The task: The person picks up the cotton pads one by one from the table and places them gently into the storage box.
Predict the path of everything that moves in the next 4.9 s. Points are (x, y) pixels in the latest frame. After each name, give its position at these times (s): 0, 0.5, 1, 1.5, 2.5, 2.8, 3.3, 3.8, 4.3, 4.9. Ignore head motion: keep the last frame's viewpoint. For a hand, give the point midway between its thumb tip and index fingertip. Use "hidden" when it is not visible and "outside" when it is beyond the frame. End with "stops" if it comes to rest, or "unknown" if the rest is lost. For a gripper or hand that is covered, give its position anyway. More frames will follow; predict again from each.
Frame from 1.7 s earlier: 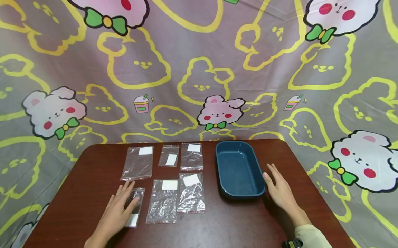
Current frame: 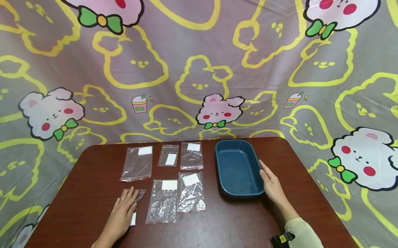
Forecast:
small clear zip bag with white pad: (132, 206) (131, 205) (136, 198) (154, 185) (194, 172) (205, 169) (221, 165) (236, 163) (245, 164) (247, 165)
left hand: (137, 197) (136, 196) (141, 188) (159, 176) (198, 163) (211, 161) (227, 157) (240, 156) (248, 157) (250, 159)

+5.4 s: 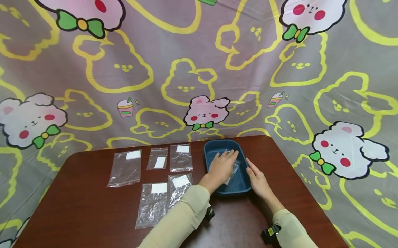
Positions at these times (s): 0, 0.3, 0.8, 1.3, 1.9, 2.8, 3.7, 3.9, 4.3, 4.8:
small clear zip bag with white pad: (233, 172) (224, 170) stops
large clear zip bag with white pad: (152, 205) (152, 205) (152, 205) (152, 205) (152, 205) (151, 205) (151, 203) (151, 203) (151, 201) (151, 188)
left hand: (236, 158) (230, 159) (208, 163) (178, 177) (161, 190) (159, 192) (157, 190) (157, 190) (156, 187) (155, 175)

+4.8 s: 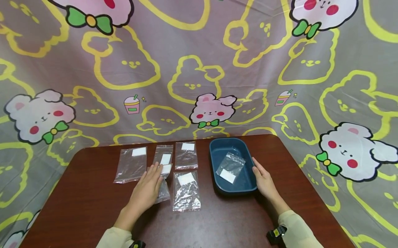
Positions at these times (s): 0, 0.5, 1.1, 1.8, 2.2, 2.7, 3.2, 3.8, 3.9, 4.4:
large clear zip bag with white pad: (159, 185) (158, 180) (171, 178) (197, 172) (212, 169) (230, 165) (233, 165) (237, 165) (239, 166) (231, 173)
left hand: (162, 172) (161, 168) (175, 165) (202, 160) (217, 158) (235, 153) unknown

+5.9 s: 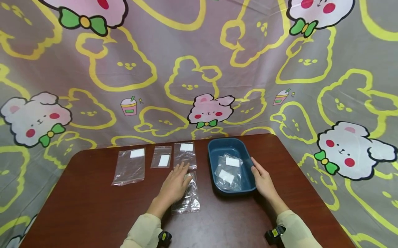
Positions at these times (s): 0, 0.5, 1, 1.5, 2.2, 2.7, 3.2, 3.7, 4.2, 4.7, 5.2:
crinkled clear zip bag with white pad: (187, 195) (188, 193) (187, 191) (186, 190) (186, 189) (187, 189) (187, 181) (188, 177) (189, 174) (201, 172) (212, 170)
left hand: (190, 171) (192, 181) (191, 184) (189, 182) (188, 181) (188, 180) (187, 171) unknown

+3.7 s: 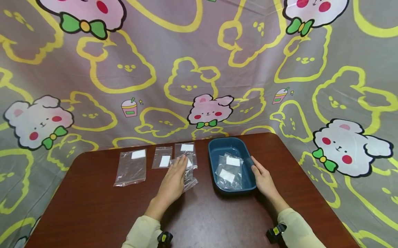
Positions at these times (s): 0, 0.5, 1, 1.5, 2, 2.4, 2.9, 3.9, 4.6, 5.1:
crinkled clear zip bag with white pad: (188, 177) (189, 173) (201, 171) (212, 169) (228, 168) (231, 168) (234, 168) (229, 172) stops

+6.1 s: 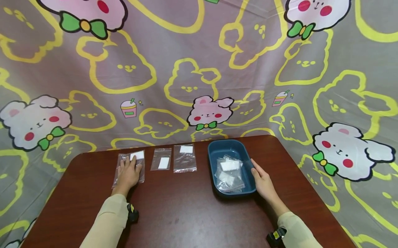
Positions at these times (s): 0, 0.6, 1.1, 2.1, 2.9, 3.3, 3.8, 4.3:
wide clear zip bag with white pad: (129, 169) (128, 171) (127, 171) (126, 168) (136, 165) (154, 162) (181, 159) (212, 160)
left hand: (136, 161) (135, 162) (133, 163) (131, 158) (141, 156) (160, 153) (187, 152) (217, 153)

